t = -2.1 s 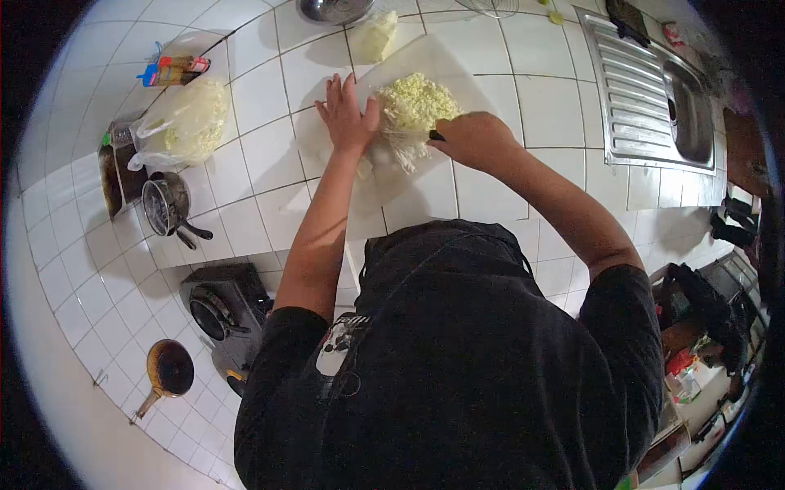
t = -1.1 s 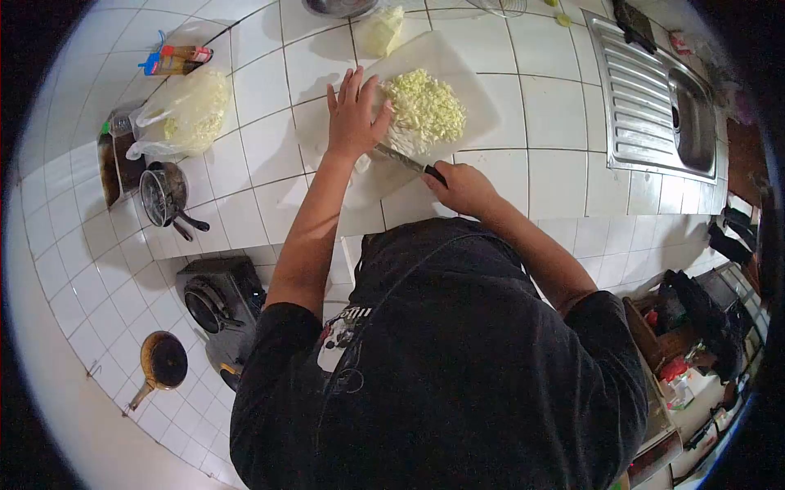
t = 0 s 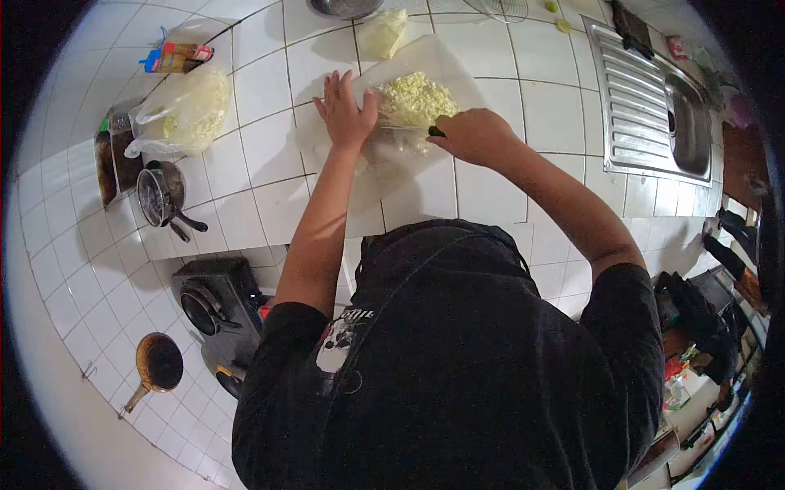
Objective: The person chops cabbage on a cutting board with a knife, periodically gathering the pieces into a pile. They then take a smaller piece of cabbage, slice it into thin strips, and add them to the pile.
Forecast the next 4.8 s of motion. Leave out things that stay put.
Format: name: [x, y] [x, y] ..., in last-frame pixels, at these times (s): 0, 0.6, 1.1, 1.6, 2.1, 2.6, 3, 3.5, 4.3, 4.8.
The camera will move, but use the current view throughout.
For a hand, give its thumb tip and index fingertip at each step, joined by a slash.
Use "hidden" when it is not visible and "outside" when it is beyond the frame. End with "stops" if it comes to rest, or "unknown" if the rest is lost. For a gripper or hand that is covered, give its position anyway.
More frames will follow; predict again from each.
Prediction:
black-handled kitchen knife: [418, 130] [417, 137] [405, 145] [409, 159] [411, 139] [414, 166] [409, 153] [416, 144] [409, 138] [415, 145]
left hand: [371, 89]/[350, 68] [374, 88]/[351, 64] [370, 91]/[353, 67] [370, 96]/[353, 72] [366, 89]/[348, 68] [373, 115]/[357, 93] [375, 96]/[357, 71] [376, 95]/[358, 69] [368, 91]/[348, 70] [375, 92]/[356, 67]
right hand: [433, 137]/[452, 129] [431, 143]/[450, 142] [413, 160]/[435, 156] [420, 170]/[441, 170] [426, 149]/[447, 144] [430, 175]/[444, 170] [426, 166]/[442, 160] [426, 152]/[445, 150] stops

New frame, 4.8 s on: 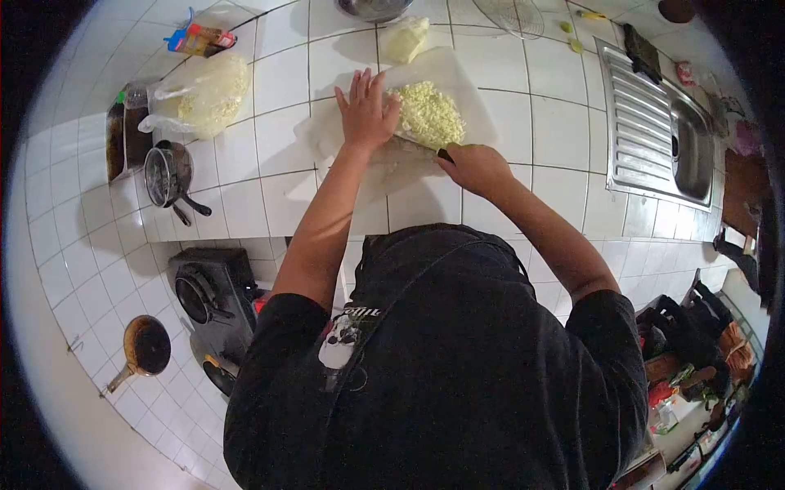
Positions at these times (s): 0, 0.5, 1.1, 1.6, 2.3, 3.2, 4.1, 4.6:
black-handled kitchen knife: [427, 148] [427, 136] [413, 160] [432, 185] [434, 186] [437, 153] [442, 133] [434, 122]
translucent white cutting board: [406, 125] [406, 125] [406, 125] [398, 128] [403, 140] stops
left hand: [393, 94]/[377, 68] [389, 94]/[370, 73] [358, 118]/[337, 96] [333, 154]/[306, 145] [340, 158]/[312, 145] [408, 102]/[388, 74] [405, 102]/[382, 77] [395, 79]/[374, 56]
right hand: [440, 156]/[455, 155] [445, 143]/[463, 142] [432, 179]/[451, 183] [459, 196]/[477, 200] [465, 196]/[482, 194] [451, 163]/[470, 163] [457, 141]/[476, 136] [447, 131]/[467, 128]

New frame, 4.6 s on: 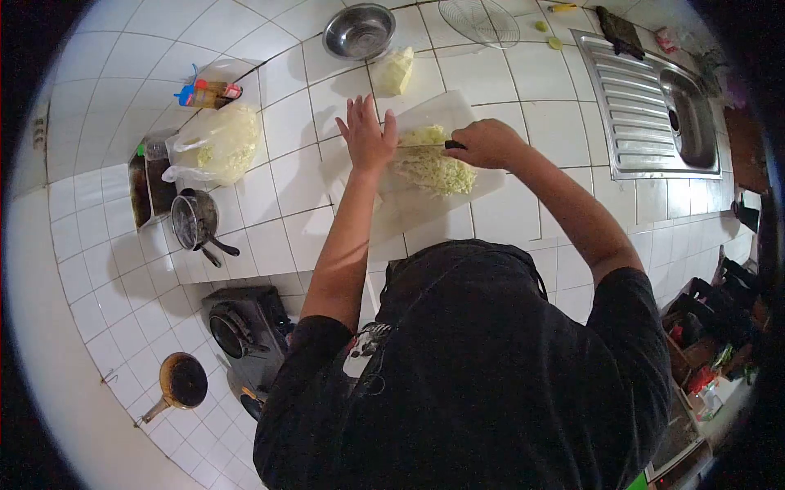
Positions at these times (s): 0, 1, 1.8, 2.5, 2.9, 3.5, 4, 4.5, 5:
black-handled kitchen knife: [433, 146] [431, 175] [423, 190] [424, 183] [430, 172] [436, 153] [435, 153] [429, 149] [428, 147]
left hand: [391, 111]/[368, 92] [409, 126]/[397, 100] [409, 131]/[401, 104] [414, 125]/[405, 98] [401, 119]/[390, 99] [390, 125]/[363, 110] [387, 127]/[360, 114] [387, 115]/[366, 96] [387, 111]/[369, 94]
right hand: [446, 152]/[465, 146] [441, 188]/[459, 190] [433, 205]/[446, 204] [435, 193]/[449, 198] [439, 181]/[460, 180] [452, 157]/[466, 150] [451, 158]/[466, 149] [443, 154]/[460, 147] [439, 153]/[458, 148]

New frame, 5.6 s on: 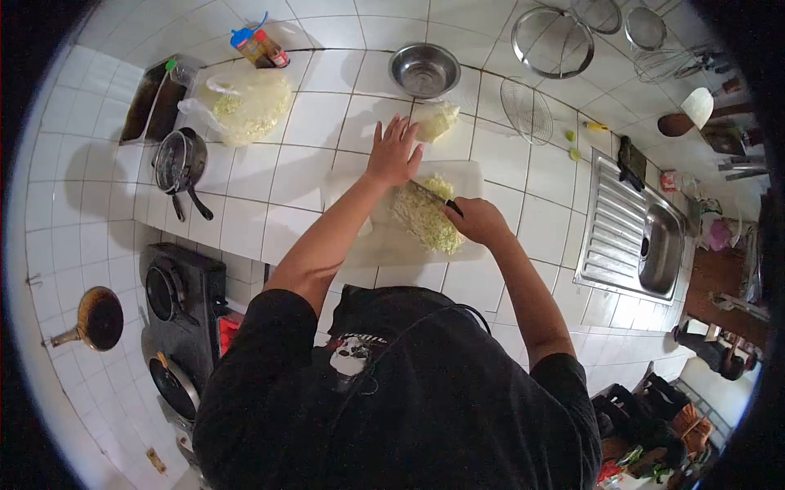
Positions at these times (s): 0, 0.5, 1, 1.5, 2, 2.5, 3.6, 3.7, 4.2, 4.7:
black-handled kitchen knife: [438, 198] [441, 198] [439, 204] [436, 219] [438, 229] [427, 238] [423, 242] [430, 236] [418, 245] [439, 223]
left hand: [420, 146]/[413, 121] [417, 144]/[406, 115] [413, 154]/[400, 128] [408, 172]/[396, 144] [408, 183]/[395, 158] [407, 180]/[399, 155] [411, 186]/[407, 162] [415, 178]/[410, 155] [407, 183]/[402, 158] [419, 164]/[413, 140]
right hand: [445, 206]/[459, 211] [445, 209]/[462, 208] [444, 213]/[461, 210] [442, 228]/[457, 224] [444, 238]/[460, 235] [432, 248]/[446, 248] [428, 254]/[442, 255] [433, 246]/[447, 247] [424, 254]/[436, 255] [447, 234]/[462, 235]

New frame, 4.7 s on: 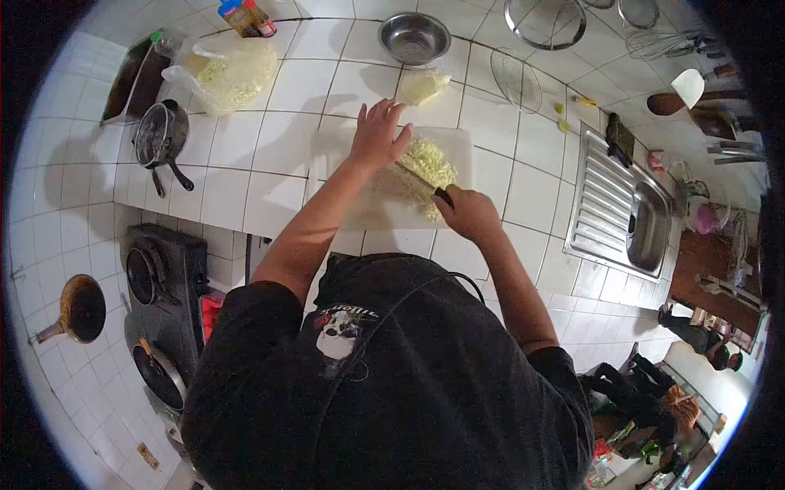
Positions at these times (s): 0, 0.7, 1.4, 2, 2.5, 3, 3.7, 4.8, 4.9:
black-handled kitchen knife: [428, 186] [436, 176] [421, 179] [415, 187] [412, 189] [423, 181] [413, 196] [435, 179] [439, 169]
right hand: [436, 196]/[451, 198] [444, 183]/[462, 183] [427, 187]/[444, 192] [420, 197]/[436, 205] [419, 199]/[433, 205] [430, 189]/[445, 194] [418, 208]/[430, 211] [443, 183]/[461, 186] [450, 178]/[468, 174]

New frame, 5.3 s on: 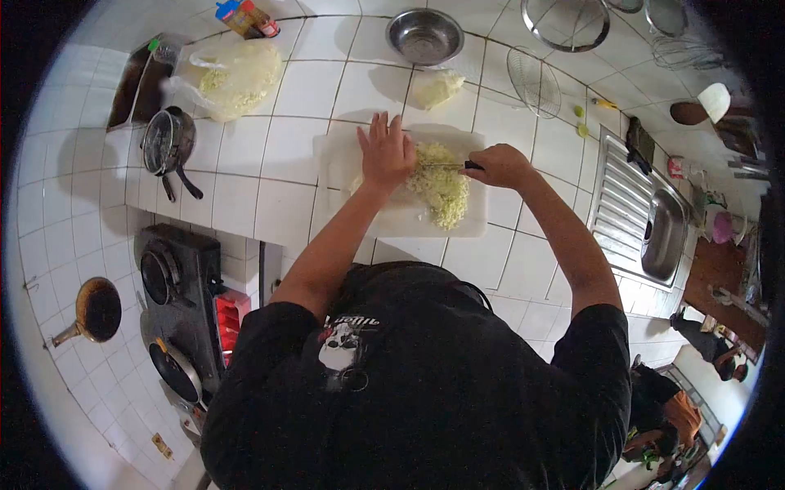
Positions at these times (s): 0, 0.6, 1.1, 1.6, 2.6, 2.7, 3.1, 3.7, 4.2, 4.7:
black-handled kitchen knife: [451, 165] [456, 151] [443, 172] [428, 198] [441, 195] [443, 194] [447, 183] [446, 178] [391, 193] [416, 196]
left hand: [408, 134]/[397, 111] [414, 108]/[413, 86] [408, 124]/[409, 104] [419, 132]/[419, 103] [434, 138]/[426, 107] [436, 137]/[426, 104] [424, 131]/[409, 101] [408, 125]/[393, 98] [347, 187]/[339, 164] [349, 175]/[338, 150]
right hand: [462, 173]/[478, 165] [470, 159]/[487, 156] [455, 183]/[475, 185] [434, 213]/[446, 218] [451, 209]/[465, 216] [453, 204]/[468, 210] [458, 195]/[474, 197] [458, 191]/[474, 191] [405, 226]/[416, 230] [430, 229]/[441, 233]

